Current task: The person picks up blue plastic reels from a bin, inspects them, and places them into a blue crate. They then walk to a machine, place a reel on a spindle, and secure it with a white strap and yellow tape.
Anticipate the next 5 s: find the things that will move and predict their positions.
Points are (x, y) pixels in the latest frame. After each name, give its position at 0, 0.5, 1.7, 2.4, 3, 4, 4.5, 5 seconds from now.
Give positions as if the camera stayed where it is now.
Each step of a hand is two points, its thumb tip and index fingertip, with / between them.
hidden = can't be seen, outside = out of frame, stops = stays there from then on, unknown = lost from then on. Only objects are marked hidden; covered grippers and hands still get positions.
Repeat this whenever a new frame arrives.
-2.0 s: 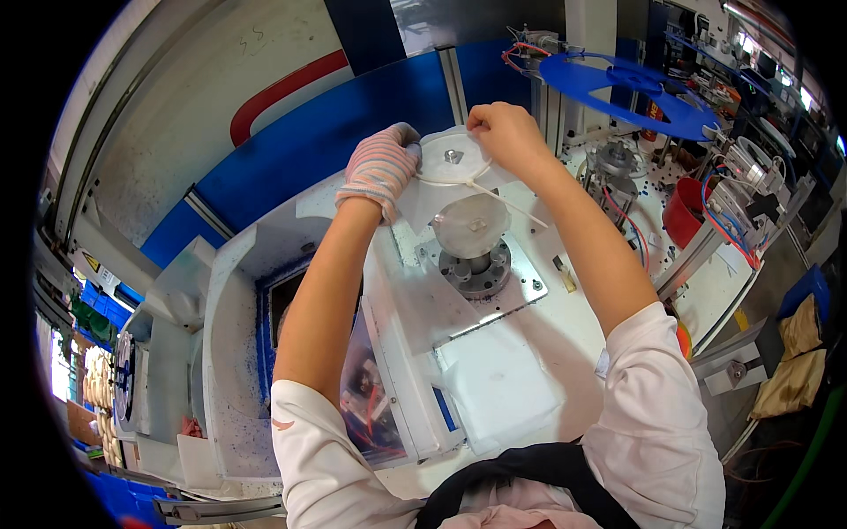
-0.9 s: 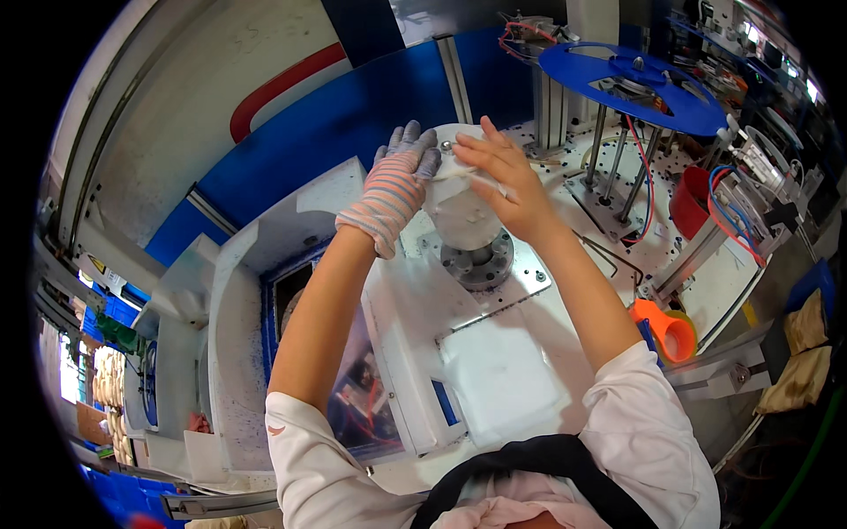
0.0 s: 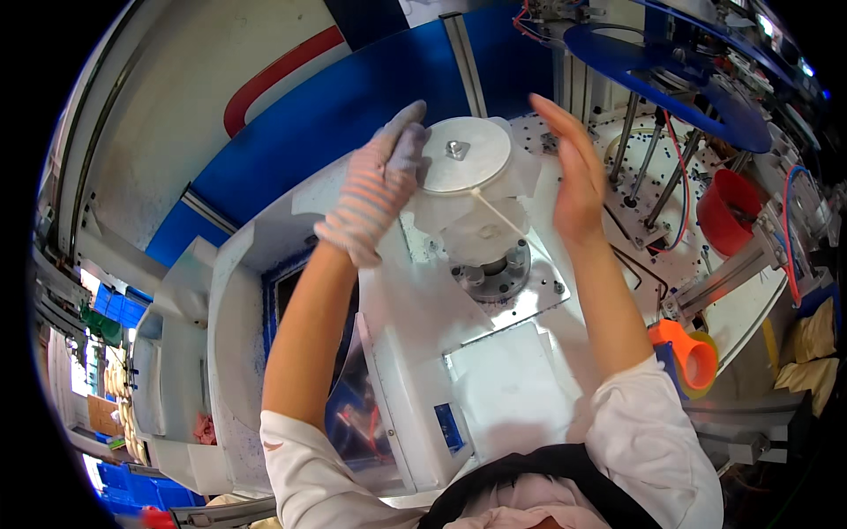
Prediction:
small flat cutting blade: hidden hidden (578, 258) (509, 210) (539, 262) outside hidden (570, 362)
thin white wrapping sheet: (463, 179) (459, 181) (456, 188) (461, 187) (480, 238) (480, 238) (480, 238) (486, 247)
left hand: (421, 130)/(421, 111) (431, 122)/(444, 124) (473, 212)/(463, 201) (467, 246)/(467, 226) (499, 401)/(479, 383) outside outside (462, 217)/(454, 187)
right hand: (550, 141)/(525, 113) (491, 105)/(457, 122) (580, 270)/(589, 262) (511, 225)/(507, 211) (550, 275)/(551, 269) unknown

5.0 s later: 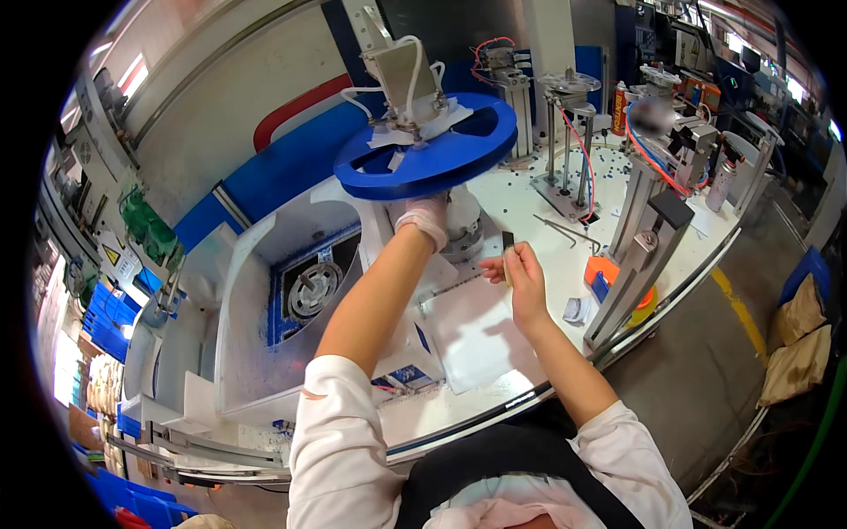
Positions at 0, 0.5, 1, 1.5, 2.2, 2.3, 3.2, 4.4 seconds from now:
small flat cutting blade: (508, 249) (463, 186) (457, 191) (450, 186) (527, 222) stops
thin white wrapping sheet: (457, 205) (439, 152) stops
left hand: (442, 189)/(437, 171) (435, 202)/(436, 182) (439, 182)/(431, 191) (435, 190)/(434, 190) (396, 189)/(389, 198) (392, 192)/(384, 199) (391, 177)/(386, 180) (473, 363)/(482, 335)
right hand: (511, 250)/(502, 259) (474, 190)/(476, 192) (462, 191)/(465, 189) (456, 190)/(460, 189) (447, 174)/(463, 171) (463, 166)/(470, 168) (504, 171)/(504, 175) (538, 321)/(538, 311)

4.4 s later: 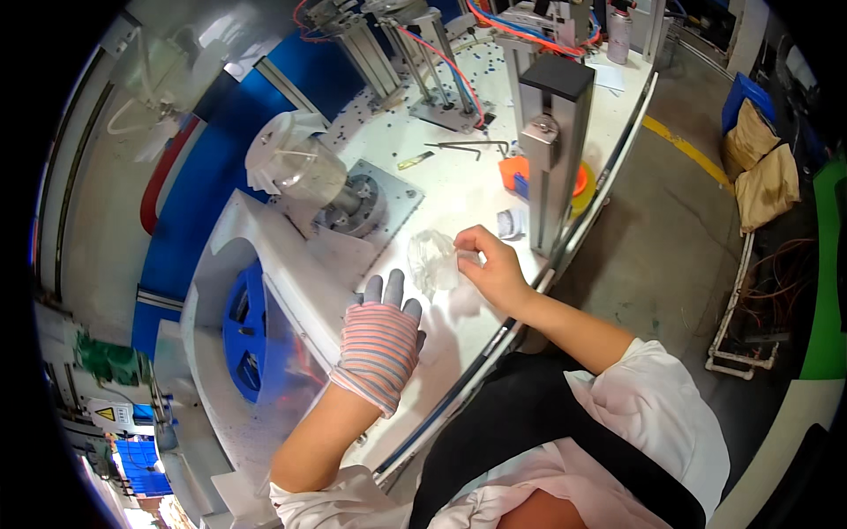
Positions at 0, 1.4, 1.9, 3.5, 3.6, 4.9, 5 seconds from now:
orange and blue dispenser with yellow tape: (521, 177) (548, 171) (661, 251) (649, 202) (649, 202) hidden hidden
crumpled clear plastic scrap: (434, 261) (478, 240) (478, 240) (478, 240) (478, 240) hidden hidden
left hand: (417, 340)/(412, 306) (440, 245)/(433, 240) (635, 230)/(631, 221) (419, 325)/(409, 306) (408, 325)/(398, 307) (249, 174)/(254, 177) (249, 175)/(254, 178)
right hand: (464, 261)/(458, 252) (560, 208)/(561, 182) (701, 272)/(680, 260) (641, 288)/(600, 167) (600, 323)/(567, 176) (318, 182)/(321, 178) (318, 183)/(318, 174)

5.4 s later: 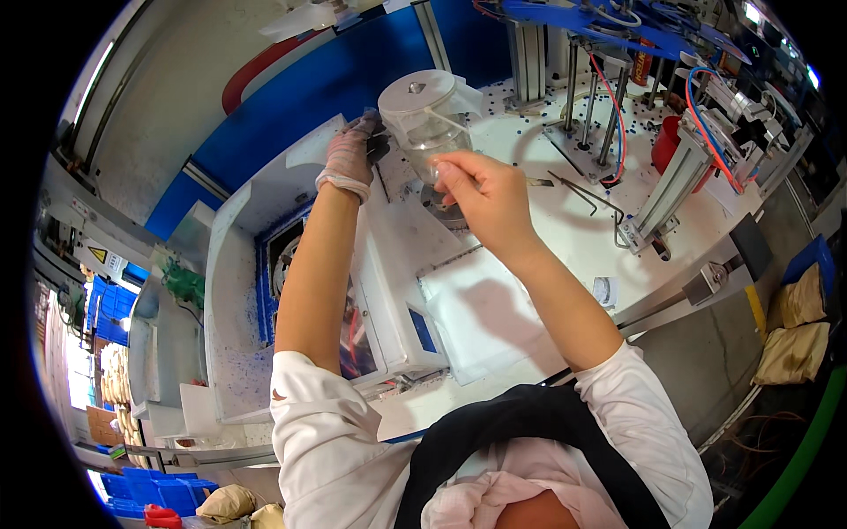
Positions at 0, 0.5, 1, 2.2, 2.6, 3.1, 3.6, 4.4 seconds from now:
thin white wrapping sheet: (423, 102) (423, 102) (423, 102) (407, 114) (414, 108) (419, 104) (420, 117) (420, 117)
left hand: (368, 113)/(374, 115) (365, 116)/(368, 119) (364, 118)/(367, 122) (382, 138)/(374, 125) (399, 150)/(360, 127) (428, 124)/(363, 111) (378, 183)/(371, 141) (505, 460)/(511, 444)
right hand: (440, 171)/(434, 164) (479, 137)/(463, 142) (485, 109)/(481, 110) (443, 96)/(454, 92) (448, 152)/(453, 116) (430, 189)/(433, 142) (563, 423)/(556, 410) (572, 419)/(583, 417)

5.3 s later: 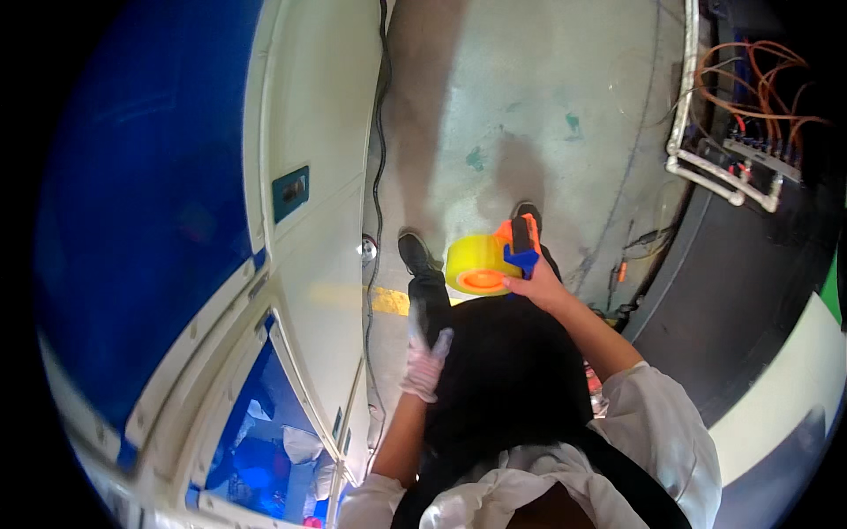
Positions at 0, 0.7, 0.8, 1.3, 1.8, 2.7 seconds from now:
orange and blue dispenser with yellow tape: (492, 259) outside outside outside outside outside
left hand: (452, 337)/(416, 304) outside outside outside outside outside

